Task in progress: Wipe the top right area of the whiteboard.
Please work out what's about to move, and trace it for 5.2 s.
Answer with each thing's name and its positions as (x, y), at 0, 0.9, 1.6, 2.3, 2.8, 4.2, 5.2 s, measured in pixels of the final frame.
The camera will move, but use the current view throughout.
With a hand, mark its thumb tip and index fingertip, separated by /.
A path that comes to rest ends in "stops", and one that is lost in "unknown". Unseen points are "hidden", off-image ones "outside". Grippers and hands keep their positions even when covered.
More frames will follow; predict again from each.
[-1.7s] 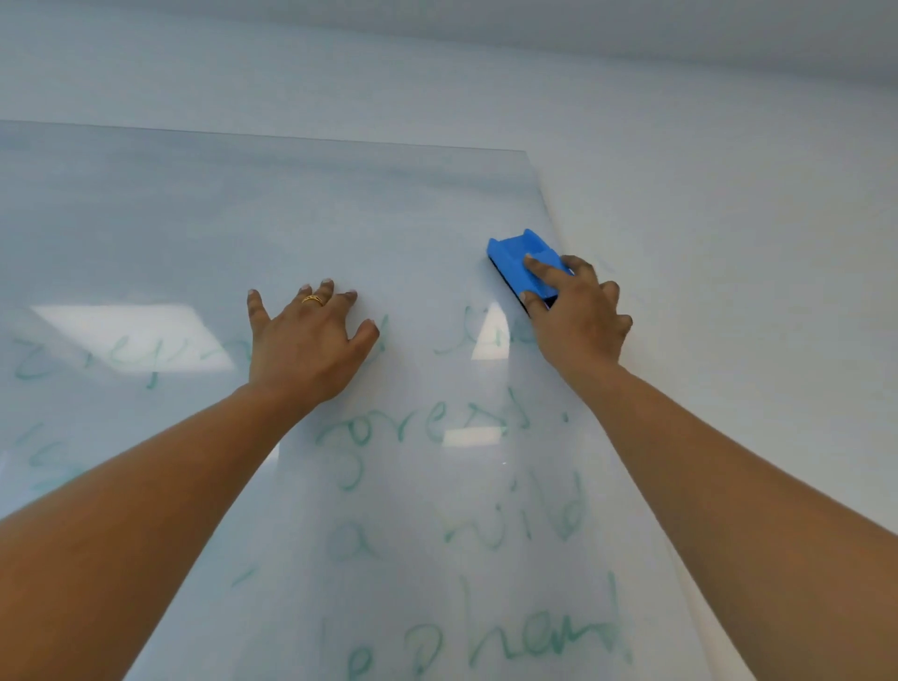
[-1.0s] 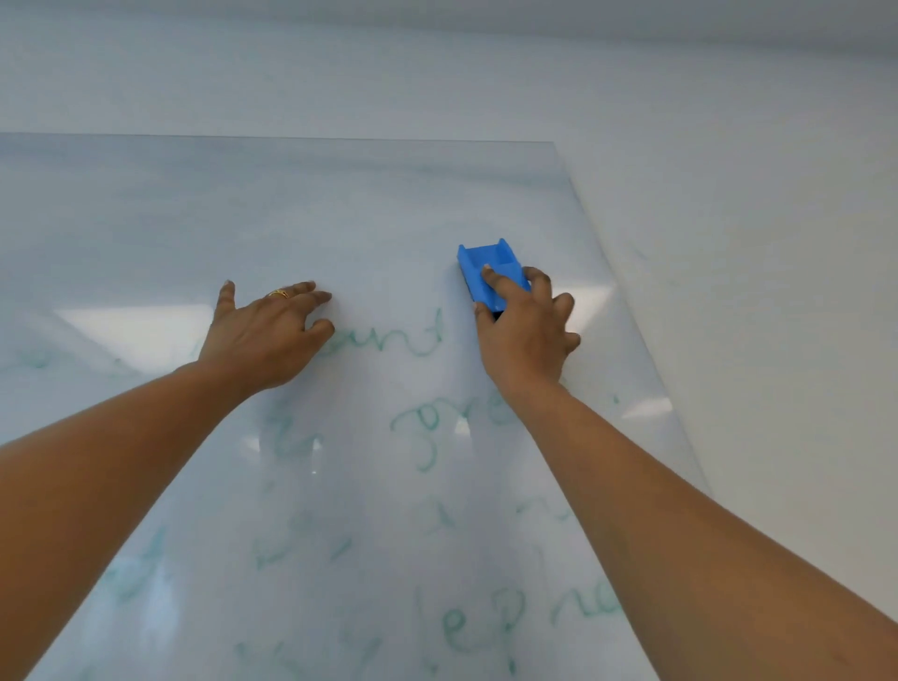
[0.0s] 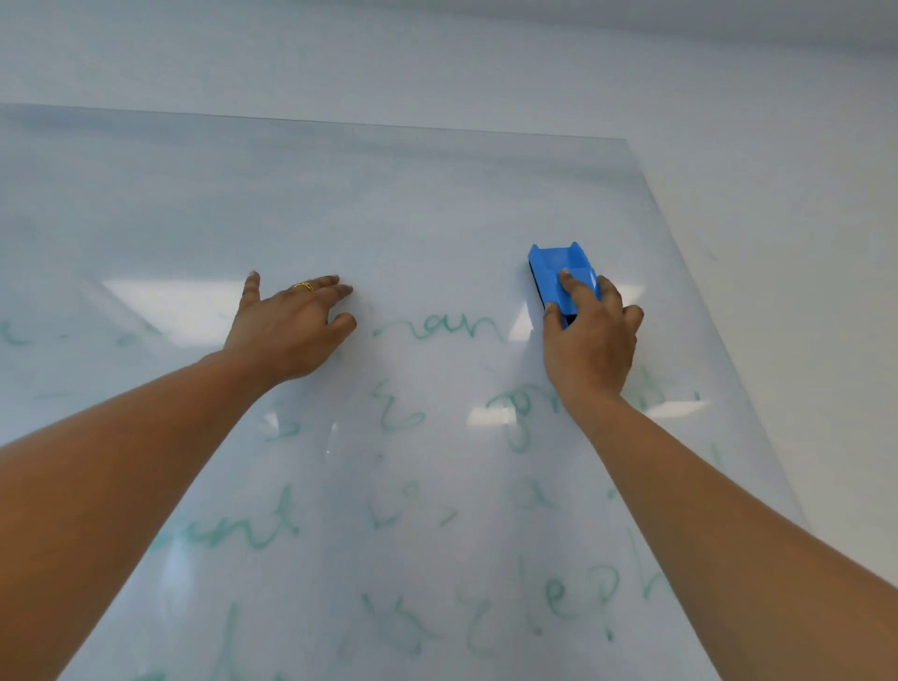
blue whiteboard eraser: (567, 285) (264, 309) (373, 290) (194, 303) (275, 287) outside outside
left hand: (343, 307)/(348, 277) (185, 320)/(203, 282) (154, 314)/(177, 288) (105, 324)/(131, 289) (102, 323)/(131, 290) outside outside
right hand: (560, 300)/(572, 267) (259, 343)/(257, 298) (367, 314)/(375, 270) (197, 328)/(191, 284) (273, 315)/(277, 273) outside outside

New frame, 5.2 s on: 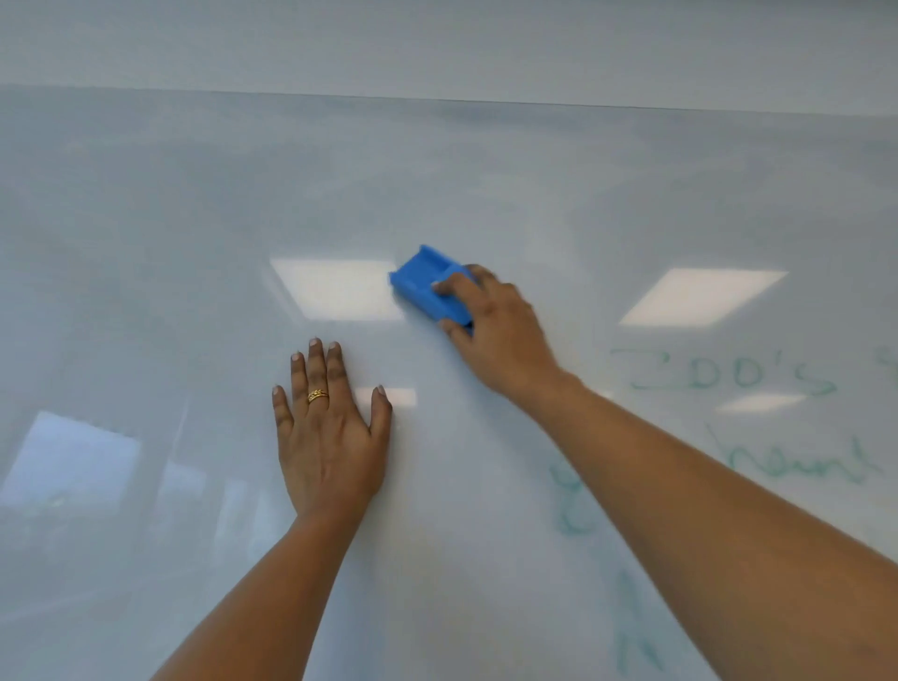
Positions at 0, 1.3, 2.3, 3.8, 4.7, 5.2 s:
blue whiteboard eraser: (441, 291) (567, 300) (558, 336) (735, 335) (728, 352) (884, 336)
left hand: (378, 390)/(325, 339) (381, 411)/(334, 359) (433, 413)/(412, 367) (678, 373)/(651, 325) (700, 390)/(652, 337) (862, 382)/(792, 327)
right hand: (444, 318)/(437, 282) (553, 318)/(560, 272) (548, 376)/(547, 328) (729, 366)/(726, 323) (742, 388)/(712, 352) (897, 369)/(867, 330)

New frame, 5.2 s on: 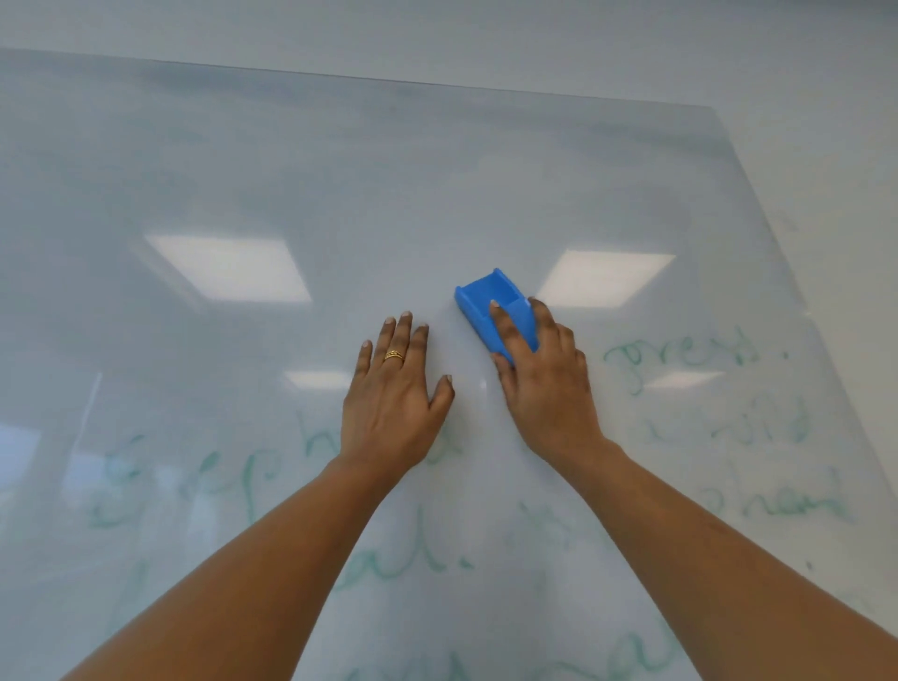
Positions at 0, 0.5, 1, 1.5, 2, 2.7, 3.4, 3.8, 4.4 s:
blue whiteboard eraser: (502, 319) (604, 309) (502, 320) (583, 325) (530, 341) (711, 312) (821, 366) (700, 376) (755, 374)
left hand: (447, 364)/(419, 310) (449, 362)/(423, 312) (453, 367)/(423, 314) (446, 359)/(426, 315) (477, 364)/(435, 326) (648, 370)/(602, 317) (649, 379)/(609, 327) (631, 379)/(606, 328) (631, 385)/(603, 335)
right hand: (499, 351)/(501, 312) (585, 328)/(609, 284) (496, 353)/(499, 311) (564, 346)/(588, 305) (528, 373)/(526, 338) (701, 334)/(700, 308) (801, 380)/(820, 351) (681, 407)/(680, 370) (739, 397)/(742, 361)

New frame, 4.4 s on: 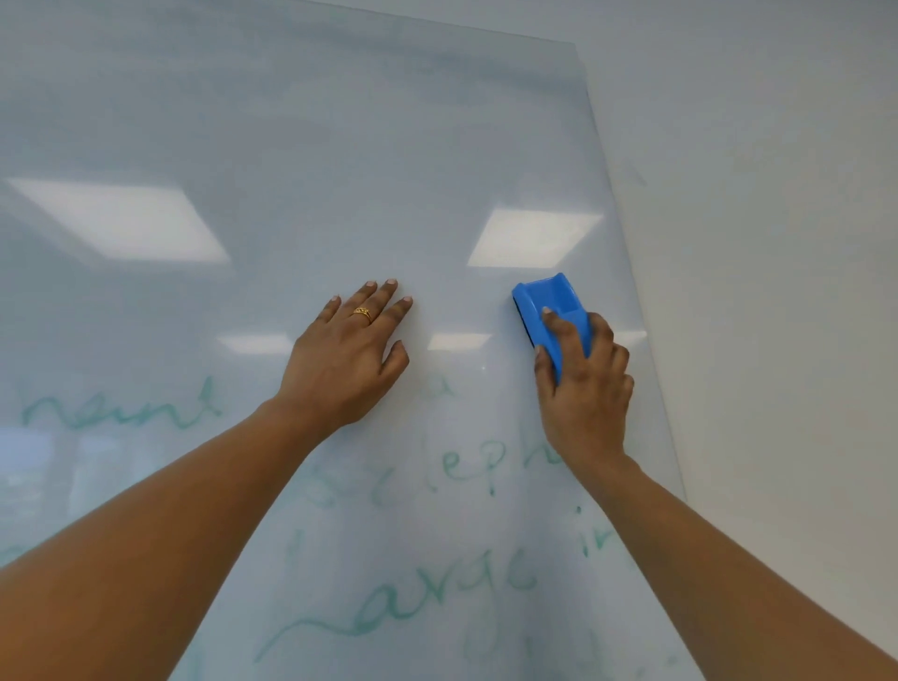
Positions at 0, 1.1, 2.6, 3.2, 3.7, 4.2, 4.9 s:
blue whiteboard eraser: (556, 327) (255, 363) (92, 378) (223, 344) (120, 360) outside outside
left hand: (401, 339)/(407, 287) (145, 369)/(181, 319) outside/(16, 333) outside/(10, 334) outside outside outside
right hand: (539, 350)/(547, 314) (245, 407)/(241, 362) (88, 421)/(92, 372) (204, 386)/(214, 343) (100, 412)/(100, 360) outside outside

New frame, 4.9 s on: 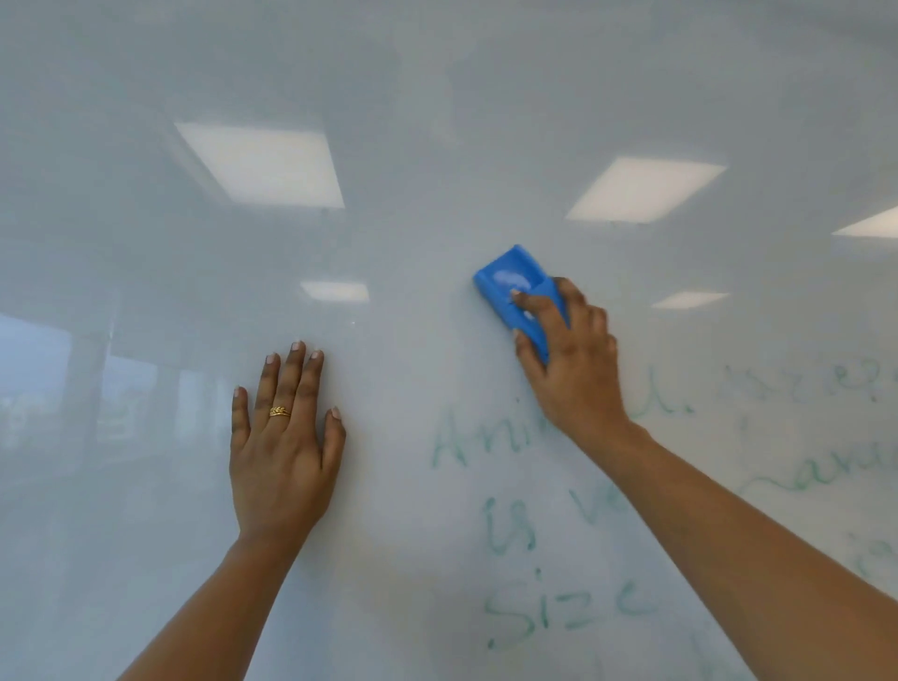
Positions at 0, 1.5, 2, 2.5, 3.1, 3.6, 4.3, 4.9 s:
blue whiteboard eraser: (528, 303) (379, 459) (509, 382) (386, 480) (577, 379) (482, 409) (717, 354) (638, 392)
left hand: (327, 405)/(306, 351) (319, 478)/(290, 422) (316, 515)/(288, 452) (315, 518)/(285, 455) (318, 520)/(292, 454) (390, 443)/(364, 381) (548, 428)/(526, 373) (579, 413)/(531, 374)
right hand: (521, 333)/(517, 295) (360, 483)/(352, 426) (496, 398)/(523, 342) (374, 498)/(370, 436) (567, 394)/(591, 340) (468, 432)/(478, 377) (705, 367)/(733, 323) (633, 417)/(641, 366)

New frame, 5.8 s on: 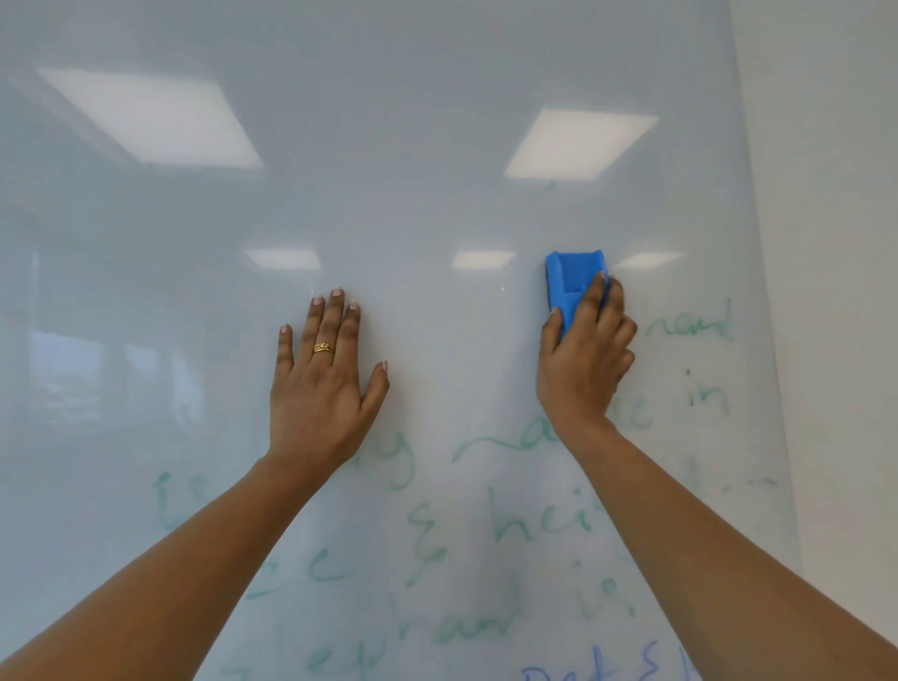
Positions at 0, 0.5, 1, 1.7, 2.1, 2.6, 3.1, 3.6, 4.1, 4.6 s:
blue whiteboard eraser: (578, 302) (472, 328) (613, 293) (634, 312) (648, 300) (763, 334) (655, 361) (702, 355) (669, 376) (501, 405)
left hand: (379, 359)/(346, 304) (440, 356)/(401, 307) (534, 368)/(511, 322) (557, 369)/(526, 324) (552, 365)/(524, 324) (553, 366)/(528, 325) (554, 368)/(529, 327) (540, 374)/(527, 331) (501, 385)/(498, 343) (417, 408)/(418, 354)
right hand: (560, 309)/(597, 280) (466, 351)/(482, 300) (607, 314)/(630, 272) (618, 331)/(643, 298) (638, 322)/(658, 284) (749, 342)/(790, 314) (639, 378)/(661, 348) (685, 369)/(712, 335) (652, 387)/(691, 356) (486, 430)/(511, 382)

